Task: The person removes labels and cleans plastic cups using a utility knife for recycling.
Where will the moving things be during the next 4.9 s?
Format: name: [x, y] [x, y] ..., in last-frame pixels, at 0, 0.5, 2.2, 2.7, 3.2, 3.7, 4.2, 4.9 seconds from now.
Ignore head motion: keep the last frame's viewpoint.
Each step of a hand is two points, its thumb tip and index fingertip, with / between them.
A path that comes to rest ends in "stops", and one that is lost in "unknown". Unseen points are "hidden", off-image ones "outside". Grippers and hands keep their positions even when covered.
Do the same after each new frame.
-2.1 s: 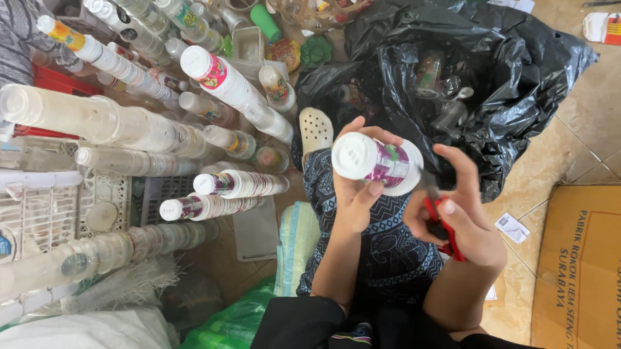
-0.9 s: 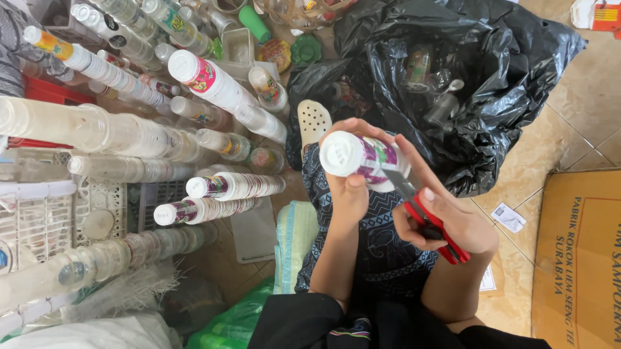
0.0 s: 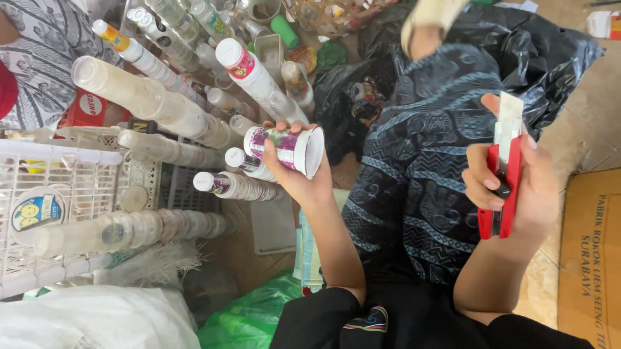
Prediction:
white plastic cup with purple label: [286, 148] [295, 149] [294, 134] [325, 78] [325, 83] [321, 95] [322, 89] [309, 99]
red utility knife: [503, 173] [467, 164] [560, 66] [382, 43] [375, 54] [377, 71] stops
left hand: [266, 143]/[267, 125] [273, 141]/[283, 134] [266, 128]/[278, 106] [293, 83]/[314, 59] [303, 85]/[313, 58] [288, 94]/[305, 68] [298, 84]/[307, 61] [281, 93]/[292, 72]
right hand: [536, 137]/[489, 100] [484, 130]/[475, 105] outside/[510, 44] [372, 30]/[359, 25] [358, 59]/[346, 31] [362, 79]/[367, 82] [360, 74]/[372, 76] [355, 101]/[350, 88]

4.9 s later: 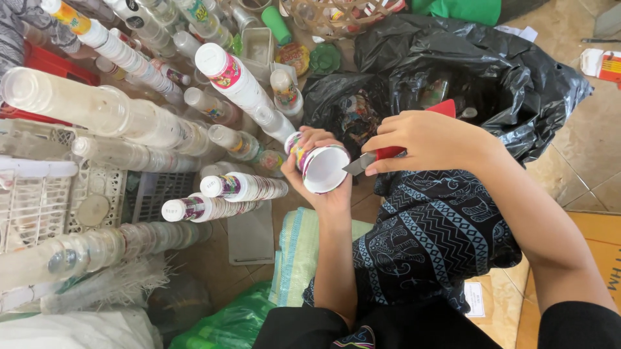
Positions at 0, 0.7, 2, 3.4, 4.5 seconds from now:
white plastic cup with purple label: [318, 162] [318, 173] [339, 171] [322, 145] [329, 139]
red utility knife: [400, 140] [393, 141] [437, 75] [390, 134] [395, 133]
left hand: [286, 152]/[301, 128] [292, 161]/[296, 157] [311, 158]/[318, 155] [295, 141]/[306, 134] [314, 137]/[319, 127]
right hand: [373, 177]/[368, 153] [365, 178]/[368, 152] [398, 94]/[412, 86] [362, 161]/[370, 140] [371, 160]/[376, 141]

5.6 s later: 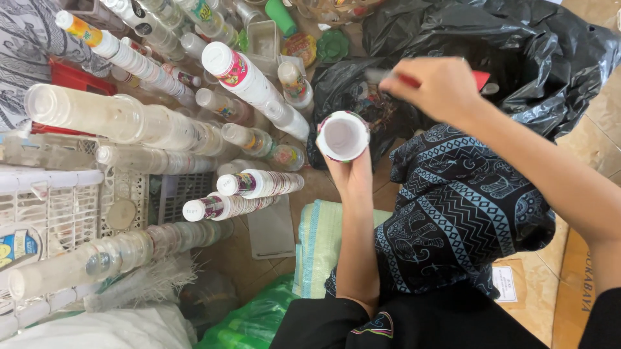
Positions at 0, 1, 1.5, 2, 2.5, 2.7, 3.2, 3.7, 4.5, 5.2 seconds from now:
white plastic cup with purple label: [343, 136] [338, 134] [337, 133] [315, 137] [324, 138] [324, 139] [328, 136] [330, 141] [343, 136] [352, 142]
red utility knife: [423, 80] [399, 118] [396, 113] [405, 99] [392, 109] [385, 120] [397, 120] [408, 109] [419, 101] [437, 81]
left hand: [320, 130]/[326, 124] [314, 129]/[326, 120] [315, 128]/[322, 117] [305, 133]/[303, 120] [312, 136]/[307, 120] [313, 136]/[301, 120] [305, 134]/[309, 120] [309, 134]/[319, 127] [324, 130]/[329, 120] [327, 131]/[335, 126]
right hand: [385, 104]/[396, 92] [389, 128]/[379, 114] [370, 123]/[367, 114] [378, 111]/[381, 107] [365, 126]/[364, 122] [364, 131]/[361, 127] [370, 148]/[384, 123] [373, 133]/[393, 110] [376, 133]/[399, 110] [393, 100]/[423, 87]

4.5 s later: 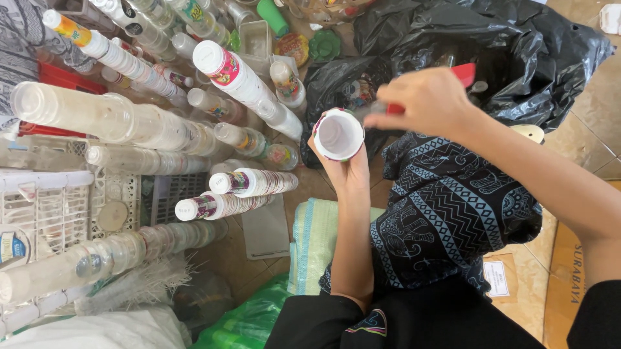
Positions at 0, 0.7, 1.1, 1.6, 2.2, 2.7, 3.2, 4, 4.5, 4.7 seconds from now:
white plastic cup with purple label: [338, 134] [347, 139] [344, 137] [347, 130] [352, 135] [348, 134] [353, 137] [362, 137] [350, 132] [361, 138]
red utility knife: [413, 97] [430, 78] [429, 84] [419, 103] [433, 77] [427, 87] [420, 106] [430, 98] [422, 92] [424, 76]
left hand: [319, 128]/[324, 118] [321, 129]/[329, 123] [319, 128]/[331, 121] [328, 124]/[335, 118] [329, 122]/[337, 119] [326, 120]/[333, 119] [330, 122]/[342, 118] [337, 123]/[349, 120] [326, 121]/[339, 114] [336, 121]/[344, 121]
right hand: [371, 130]/[394, 107] [387, 96]/[417, 84] [385, 107]/[410, 93] [383, 127]/[400, 105] [388, 93]/[412, 84] [386, 103]/[412, 89] [387, 128]/[406, 105] [394, 121]/[415, 98] [377, 121]/[408, 101] [379, 101]/[405, 82]

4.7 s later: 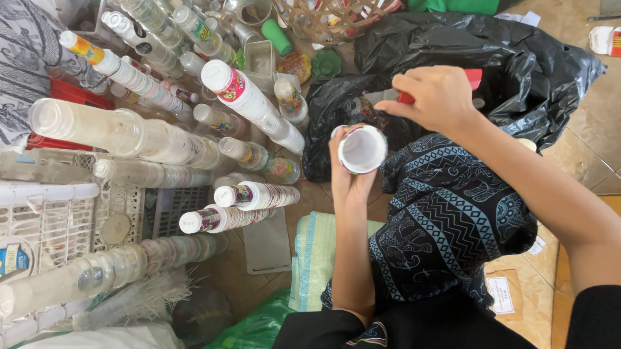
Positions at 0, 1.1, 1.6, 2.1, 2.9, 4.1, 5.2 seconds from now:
white plastic cup with purple label: [360, 148] [346, 145] [343, 145] [372, 147] [348, 144] [342, 145] [311, 165]
red utility knife: [420, 90] [413, 106] [408, 108] [418, 93] [411, 115] [413, 115] [386, 155]
left hand: [336, 132]/[344, 132] [329, 129]/[335, 128] [323, 129]/[333, 127] [352, 128]/[360, 126] [333, 132]/[341, 127] [322, 132]/[341, 116] [304, 155]/[270, 153]
right hand: [377, 113]/[402, 95] [377, 143]/[397, 113] [373, 144]/[390, 117] [379, 112]/[404, 94] [382, 150]/[394, 121] [387, 156]/[383, 122] [371, 171]/[365, 153]

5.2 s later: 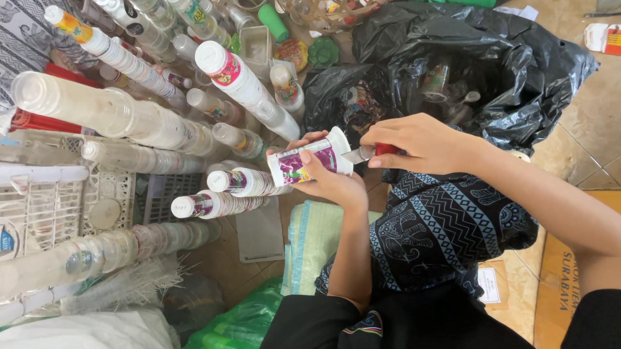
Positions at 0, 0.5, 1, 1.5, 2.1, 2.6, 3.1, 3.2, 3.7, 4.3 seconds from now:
white plastic cup with purple label: [311, 160] [322, 165] [336, 154] [325, 144] [322, 138] [342, 142] [338, 126] [333, 123] [352, 113] [365, 115]
red utility knife: [388, 150] [387, 130] [406, 126] [407, 114] [402, 112] [398, 114] [414, 93] [415, 91] [416, 93] [425, 94]
left hand: [305, 149]/[269, 147] [314, 160]/[275, 152] [347, 152]/[293, 140] [318, 144]/[288, 122] [323, 144]/[282, 115] [357, 150]/[304, 116] [327, 128]/[308, 104] [320, 125]/[311, 101] [332, 120]/[339, 99] [390, 138]/[348, 97]
right hand: [373, 167]/[366, 148] [370, 145]/[368, 132] [378, 142]/[378, 141] [381, 131]/[385, 135] [377, 126]/[379, 132] [375, 125]/[375, 129] [387, 108]/[387, 113] [387, 106]/[388, 108] [382, 107]/[384, 102] [400, 108]/[398, 109]

